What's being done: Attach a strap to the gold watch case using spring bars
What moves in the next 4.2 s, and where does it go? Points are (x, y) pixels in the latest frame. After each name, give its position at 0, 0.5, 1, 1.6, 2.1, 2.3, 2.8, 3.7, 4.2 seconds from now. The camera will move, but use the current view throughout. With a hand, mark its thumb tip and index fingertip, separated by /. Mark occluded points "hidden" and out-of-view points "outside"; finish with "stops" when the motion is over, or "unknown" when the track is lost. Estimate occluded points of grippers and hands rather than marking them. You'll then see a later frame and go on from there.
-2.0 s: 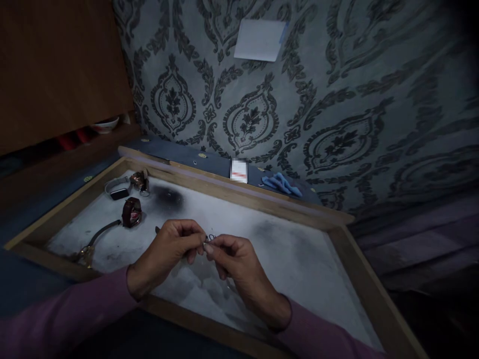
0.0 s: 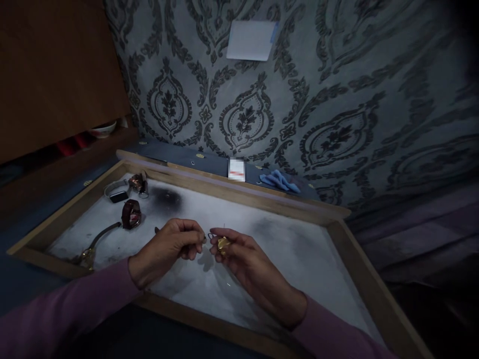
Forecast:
gold watch case: (222, 244) (246, 238) (239, 236) (241, 239) (234, 246) stops
brown leather watch strap: (159, 231) (165, 231) stops
left hand: (205, 239)/(204, 243) (234, 232)/(228, 235) (237, 236)/(228, 241) (231, 234)/(225, 239) (230, 237)/(225, 242) (230, 237)/(225, 242) (233, 241)/(225, 246) (229, 243)/(224, 246) (229, 242)/(223, 247)
right hand: (218, 242)/(213, 232) (240, 237)/(232, 239) (241, 228)/(234, 241) (233, 244)/(235, 246) (234, 242)/(227, 253) (234, 239)/(228, 246) (235, 235)/(233, 248) stops

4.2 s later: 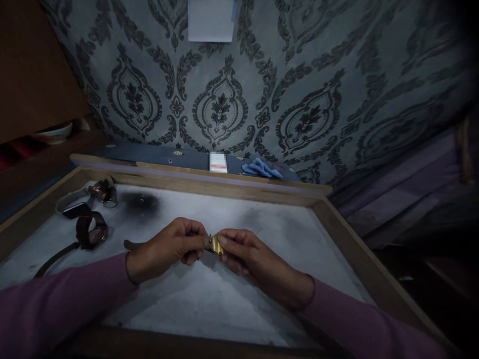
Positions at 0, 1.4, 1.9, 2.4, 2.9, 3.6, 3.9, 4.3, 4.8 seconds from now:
gold watch case: (217, 245) (216, 246) (215, 247) (214, 246) (214, 248) (211, 254) (211, 255) (211, 261) (211, 259)
brown leather watch strap: (132, 245) (130, 245) (130, 245) (130, 245) (132, 245) (124, 254) stops
left hand: (212, 243)/(206, 249) (211, 244)/(205, 249) (209, 244)/(204, 249) (208, 244)/(203, 249) (208, 245)/(202, 250) (209, 250)/(201, 254) (206, 251)/(199, 256) (206, 256)/(201, 261) (208, 255)/(201, 261)
right hand: (216, 234)/(216, 251) (213, 236)/(217, 253) (213, 237)/(215, 252) (213, 235)/(214, 252) (210, 241)/(213, 255) (207, 250)/(209, 249) (204, 267)/(205, 253) (209, 274)/(204, 263) (213, 270)/(206, 263)

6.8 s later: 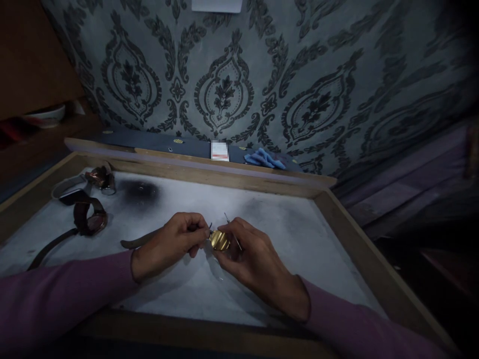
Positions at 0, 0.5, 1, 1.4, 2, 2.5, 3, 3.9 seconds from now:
gold watch case: (219, 240) (219, 241) (220, 242) (222, 239) (220, 237) (220, 230) (220, 229) (225, 225)
brown leather watch strap: (138, 242) (139, 242) (139, 242) (139, 242) (136, 242) (127, 241) (129, 240) (134, 240)
left hand: (215, 232)/(208, 240) (214, 233)/(208, 241) (214, 233)/(209, 240) (214, 231)/(210, 241) (218, 225)/(209, 234) (212, 218)/(207, 228) (214, 217)/(208, 228) (218, 218)/(213, 229)
right hand: (220, 247)/(217, 243) (221, 250)/(215, 241) (221, 250)/(214, 241) (224, 247)/(215, 233) (218, 247)/(215, 235) (218, 232)/(219, 234) (219, 229)/(221, 233) (223, 227)/(225, 234)

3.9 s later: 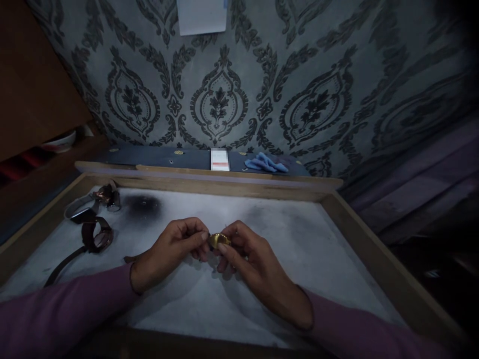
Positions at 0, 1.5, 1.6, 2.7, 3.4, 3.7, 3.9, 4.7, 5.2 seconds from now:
left hand: (213, 233)/(209, 244) (214, 233)/(210, 244) (213, 233)/(210, 244) (214, 233)/(210, 242) (213, 235)/(211, 242) (212, 237)/(211, 242) (211, 239)/(211, 241) (214, 244)/(211, 248) (215, 243)/(211, 248)

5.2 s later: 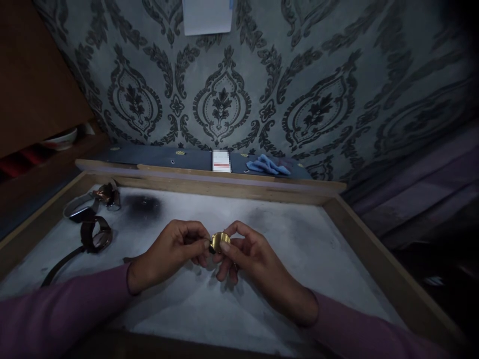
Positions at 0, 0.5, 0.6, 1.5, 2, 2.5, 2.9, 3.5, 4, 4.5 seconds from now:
gold watch case: (220, 242) (219, 243) (219, 243) (215, 252) (216, 259) (213, 272) (214, 270) (215, 269) (215, 271) (214, 274)
left hand: (217, 246)/(212, 251) (219, 247)/(212, 256) (218, 247)/(212, 255) (216, 255)/(209, 262) (211, 262)/(207, 266) (203, 269)/(202, 278) (205, 270)/(203, 279) stops
right hand: (217, 239)/(223, 242) (216, 241)/(219, 240) (216, 241)/(216, 237) (211, 250)/(220, 252) (208, 258)/(220, 258) (204, 274)/(215, 269) (212, 273)/(214, 270) (215, 274)/(210, 265) (214, 288)/(209, 266) (216, 283)/(207, 270)

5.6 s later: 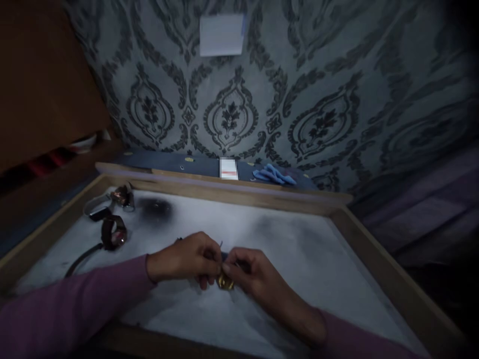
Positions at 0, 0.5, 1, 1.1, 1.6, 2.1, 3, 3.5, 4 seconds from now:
brown leather watch strap: (179, 241) (178, 240) hidden hidden hidden hidden (157, 255) (157, 267) (148, 294)
left hand: (225, 272)/(219, 275) (221, 271)/(217, 272) (208, 270)/(208, 274) (202, 263)/(203, 269) (184, 248)/(189, 252) (161, 242)/(167, 243) (154, 236)/(157, 236) (151, 240)/(157, 241) (153, 252)/(158, 254)
right hand: (219, 264)/(225, 276) (219, 261)/(224, 274) (211, 257)/(221, 272) (214, 255)/(222, 267) (220, 280)/(217, 281) (218, 278)/(218, 278) (189, 241)/(183, 247) (178, 237)/(176, 248) (141, 264)/(157, 266)

